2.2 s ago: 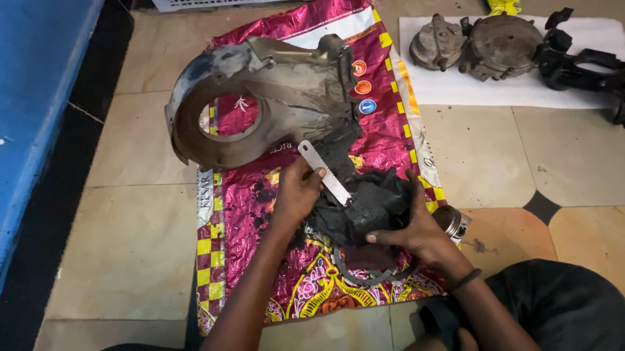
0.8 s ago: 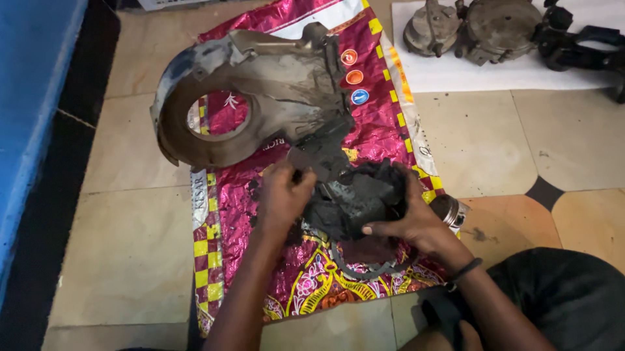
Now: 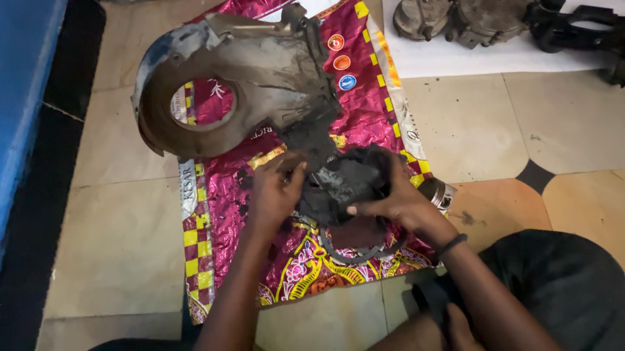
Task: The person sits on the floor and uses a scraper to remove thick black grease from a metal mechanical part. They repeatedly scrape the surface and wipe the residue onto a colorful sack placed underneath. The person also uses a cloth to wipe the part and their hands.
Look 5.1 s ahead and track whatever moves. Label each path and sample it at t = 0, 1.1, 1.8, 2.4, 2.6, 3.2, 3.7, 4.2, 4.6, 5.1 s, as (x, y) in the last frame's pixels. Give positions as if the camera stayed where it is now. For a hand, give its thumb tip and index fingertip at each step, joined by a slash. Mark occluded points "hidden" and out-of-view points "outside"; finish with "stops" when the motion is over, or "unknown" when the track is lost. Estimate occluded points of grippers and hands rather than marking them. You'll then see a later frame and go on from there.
flat metal scraper blade: (305, 175) (307, 178) (305, 173) (307, 170) (310, 172) (303, 166) (293, 160) (295, 163) (266, 131) (234, 142)
left hand: (304, 163)/(304, 156) (302, 167)/(301, 159) (305, 175)/(296, 158) (305, 168)/(301, 161) (310, 175)/(309, 166) (296, 156)/(296, 147) (290, 152)/(284, 137) (292, 155)/(293, 145) (272, 133)/(277, 127) (242, 139)/(242, 135)

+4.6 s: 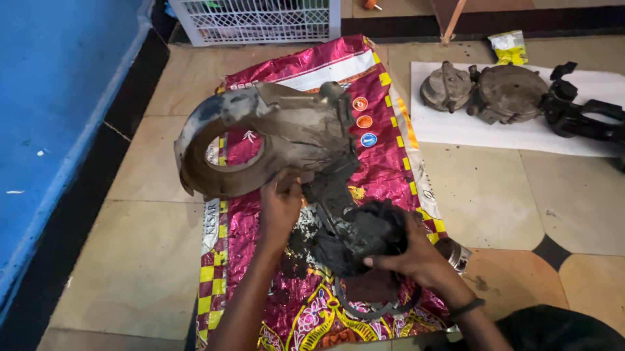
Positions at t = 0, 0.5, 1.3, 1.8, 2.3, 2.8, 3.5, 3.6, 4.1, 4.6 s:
greasy metal engine housing: (314, 160) (307, 161) (311, 169) (304, 164) (304, 159) (293, 159) (295, 159) (297, 161) stops
flat metal scraper blade: (293, 178) (261, 185) (289, 195) (272, 182) (278, 178) (283, 174) (277, 166) (281, 165) (288, 168) (284, 164)
left hand: (298, 181)/(303, 176) (269, 183)/(269, 179) (292, 192)/(292, 189) (278, 180)/(275, 173) (303, 183)/(305, 175) (289, 175)/(287, 178) (284, 170)/(281, 169) (291, 170)/(286, 171) (296, 185)/(296, 174) (290, 170)/(292, 168)
right hand: (368, 264)/(387, 208) (366, 261)/(385, 209) (372, 256)/(391, 205) (370, 257)/(385, 210) (331, 126)/(378, 37) (311, 128)/(302, 98) (307, 124)/(303, 100) stops

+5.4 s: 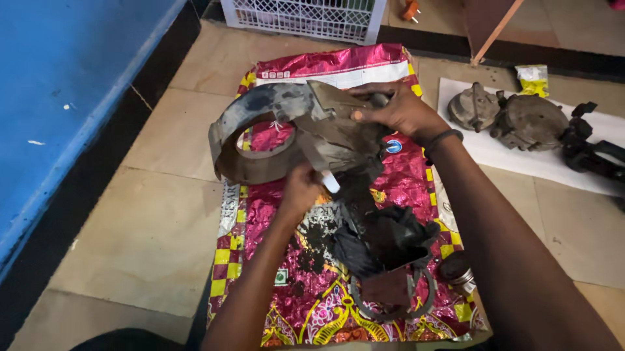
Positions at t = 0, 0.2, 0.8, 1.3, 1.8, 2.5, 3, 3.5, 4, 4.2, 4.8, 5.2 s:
flat metal scraper blade: (318, 164) (323, 164) (320, 168) (315, 168) (310, 159) (320, 168) (316, 171) (313, 172) (315, 170) (324, 169) (311, 175) (322, 166)
left hand: (324, 180)/(328, 169) (330, 177)/(329, 169) (328, 180)/(328, 178) (326, 175)/(321, 171) (320, 168)/(320, 163) (329, 179)/(328, 176) (329, 177)/(320, 174) (324, 172)/(319, 174) (328, 169)/(325, 166) (338, 170)/(334, 170) (332, 175)/(330, 172) (333, 168)/(327, 166)

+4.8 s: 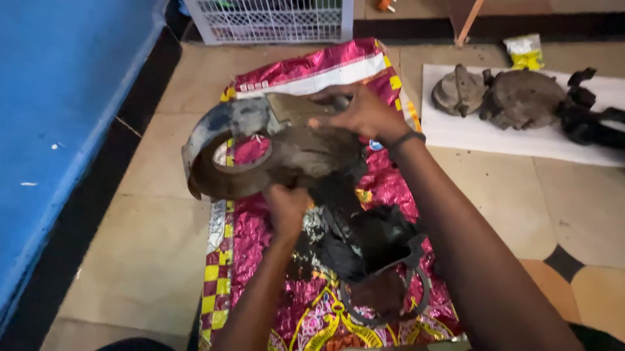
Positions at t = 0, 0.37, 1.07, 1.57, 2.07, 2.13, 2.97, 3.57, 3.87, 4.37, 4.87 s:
greasy metal engine housing: (314, 164) (313, 159) (312, 160) (309, 160) (310, 161) (310, 162) (312, 162) (308, 158) (303, 158) stops
flat metal scraper blade: (287, 179) (298, 169) (290, 178) (322, 170) (310, 171) (298, 177) (323, 175) (314, 187) (326, 188) (320, 192) (316, 189)
left hand: (309, 177)/(306, 174) (309, 170)/(304, 169) (306, 175)/(304, 178) (331, 168)/(329, 159) (320, 174)/(322, 168) (308, 180)/(313, 177) (335, 175)/(330, 171) (317, 190)/(321, 192) (327, 187)/(329, 183) (324, 190)/(322, 190) (320, 184)/(321, 186)
right hand: (313, 126)/(313, 101) (311, 124)/(312, 98) (309, 122)/(312, 98) (308, 126)/(309, 101) (309, 127)/(310, 100) (309, 128)/(311, 102) (307, 127)/(307, 102) (309, 120)/(310, 96) (308, 119)/(310, 96) (308, 120)/(309, 96) (311, 113)/(312, 93)

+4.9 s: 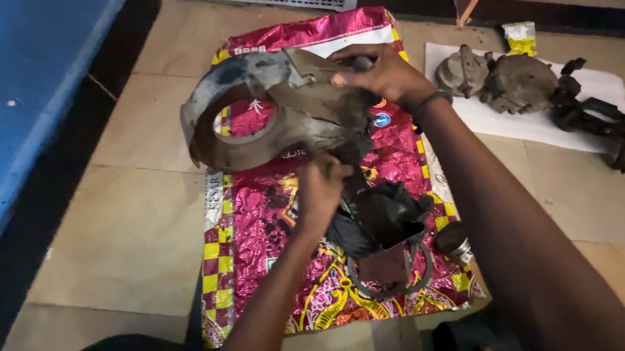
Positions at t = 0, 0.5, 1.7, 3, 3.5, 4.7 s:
flat metal scraper blade: (334, 168) (318, 157) (357, 171) (352, 173) (331, 176) (341, 195)
left hand: (339, 162)/(339, 165) (326, 157)/(323, 155) (357, 165)/(360, 170) (357, 170)/(357, 171) (341, 175)/(334, 174) (337, 190)/(335, 197)

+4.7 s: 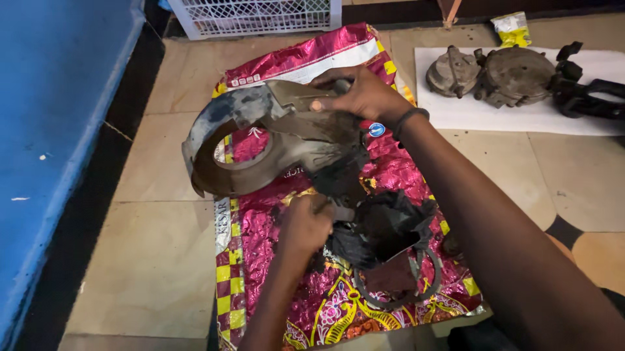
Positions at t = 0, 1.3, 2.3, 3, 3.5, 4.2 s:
flat metal scraper blade: (334, 212) (345, 199) (339, 206) (337, 212) (334, 220) (335, 219)
left hand: (329, 208)/(328, 214) (347, 204)/(341, 206) (337, 217)/(334, 212) (336, 224)/(334, 219) (335, 229)/(332, 233) (344, 219)/(345, 229)

